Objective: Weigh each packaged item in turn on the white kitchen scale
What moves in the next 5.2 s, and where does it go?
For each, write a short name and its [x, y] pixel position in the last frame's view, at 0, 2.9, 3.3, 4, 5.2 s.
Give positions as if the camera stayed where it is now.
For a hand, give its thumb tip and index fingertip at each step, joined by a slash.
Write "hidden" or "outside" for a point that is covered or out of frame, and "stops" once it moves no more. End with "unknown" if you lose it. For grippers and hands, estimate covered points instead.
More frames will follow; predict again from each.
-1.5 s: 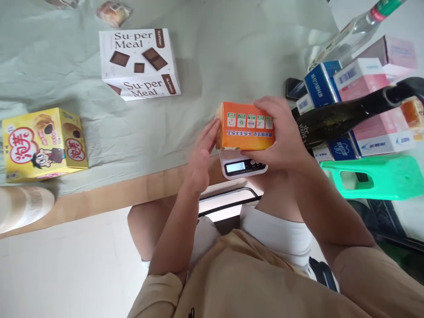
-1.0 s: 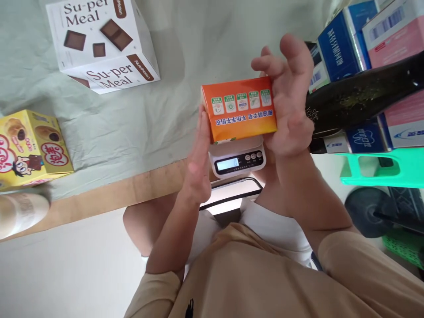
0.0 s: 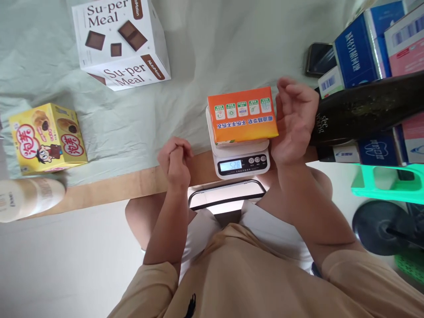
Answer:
white Super Meal box: [121, 41] [121, 41] [122, 45] [143, 79] [241, 113]
left hand: [179, 140]/[188, 153] [104, 158]/[140, 162] [105, 158]/[146, 161] [94, 152]/[117, 148] [182, 173]/[201, 131]
right hand: [292, 127]/[282, 91] outside [148, 86]/[127, 43] [167, 113]/[132, 49] [345, 140]/[285, 86]

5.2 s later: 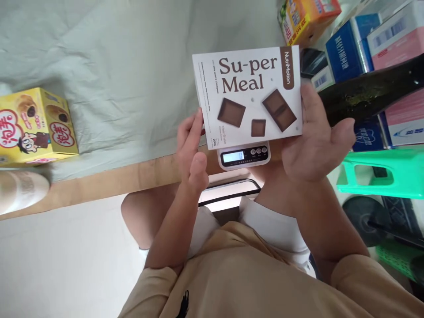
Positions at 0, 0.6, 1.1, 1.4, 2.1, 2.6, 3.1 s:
white Super Meal box: [248, 97] [248, 97] [248, 97] [248, 97] [242, 99] [226, 26] [242, 31]
left hand: [193, 150]/[211, 111] [147, 124]/[159, 130] [167, 125]/[179, 136] [187, 124]/[181, 126] [194, 158]/[199, 119] [184, 90]/[188, 46] [217, 19]/[225, 20]
right hand: [347, 113]/[290, 72] [286, 157]/[278, 114] [304, 165]/[310, 106] [281, 162]/[293, 122] [265, 152]/[280, 118] unknown

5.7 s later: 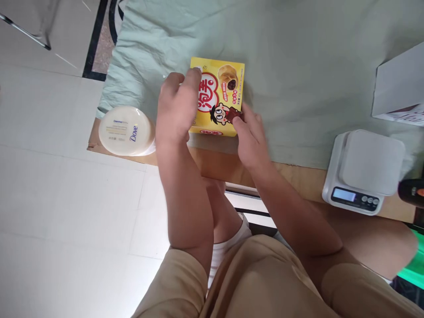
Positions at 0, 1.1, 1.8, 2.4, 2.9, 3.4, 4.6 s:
yellow puff snack box: [217, 97] outside outside outside outside outside outside
left hand: [198, 66]/[192, 88] outside/[383, 136] outside/[367, 157] [404, 145]/[371, 159] outside/[384, 161] [405, 156]/[401, 157] outside
right hand: [228, 117]/[225, 111] outside outside outside outside/[422, 166] outside outside

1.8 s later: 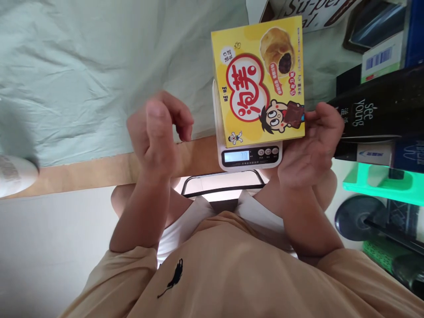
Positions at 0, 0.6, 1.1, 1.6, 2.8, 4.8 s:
yellow puff snack box: [259, 81] [259, 81] [259, 81] [258, 92] outside outside
Dove body cream jar: [17, 175] [17, 175] [17, 175] [17, 175] [17, 175] outside
left hand: [159, 94]/[186, 130] [189, 104]/[196, 128] [217, 115]/[223, 123] [197, 119]/[211, 118] [127, 111]/[177, 98] unknown
right hand: [320, 149]/[312, 110] [319, 147]/[311, 114] [297, 142]/[299, 103] [313, 142]/[299, 98] outside unknown

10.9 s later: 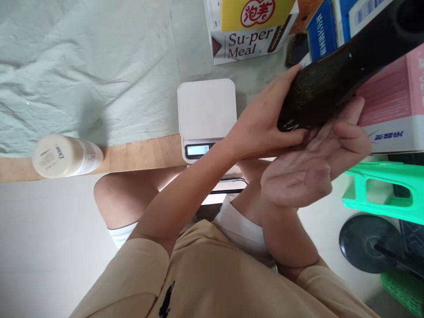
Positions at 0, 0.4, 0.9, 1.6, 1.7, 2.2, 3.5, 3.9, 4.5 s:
dark green pump bottle: [344, 75] [311, 59] [177, 41] [187, 63] [187, 63] [187, 63] hidden hidden outside
left hand: [303, 122]/[307, 67] [289, 125]/[277, 44] [200, 106]/[176, 38] [155, 121]/[153, 70] [148, 138]/[147, 97] [150, 157]/[144, 112] [122, 168]/[133, 178] [105, 176]/[118, 183] [95, 174]/[130, 175]
right hand: [315, 173]/[326, 131] [312, 184]/[332, 121] [263, 156]/[269, 113] [251, 145]/[256, 108] [249, 144]/[252, 108] [238, 142]/[245, 108] unknown

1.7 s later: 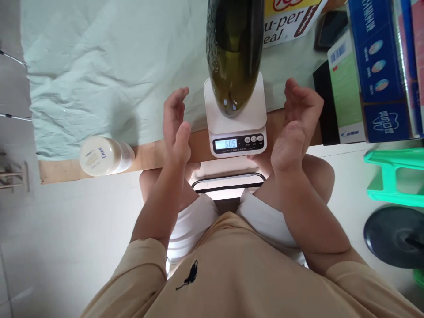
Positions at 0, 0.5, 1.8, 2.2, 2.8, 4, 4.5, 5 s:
dark green pump bottle: [235, 51] [235, 51] hidden hidden [6, 153] hidden hidden [25, 153]
pink toothpaste box: [419, 71] [419, 71] [419, 71] [419, 71] [419, 71] [419, 71] outside [234, 72]
left hand: [185, 131]/[181, 91] [187, 149]/[180, 105] [167, 159]/[170, 170] [152, 168]/[157, 176] [143, 166]/[168, 168] [368, 164]/[387, 130] outside/[372, 232] [268, 171]/[246, 114]
right hand: [290, 129]/[291, 92] [275, 129]/[281, 94] unknown

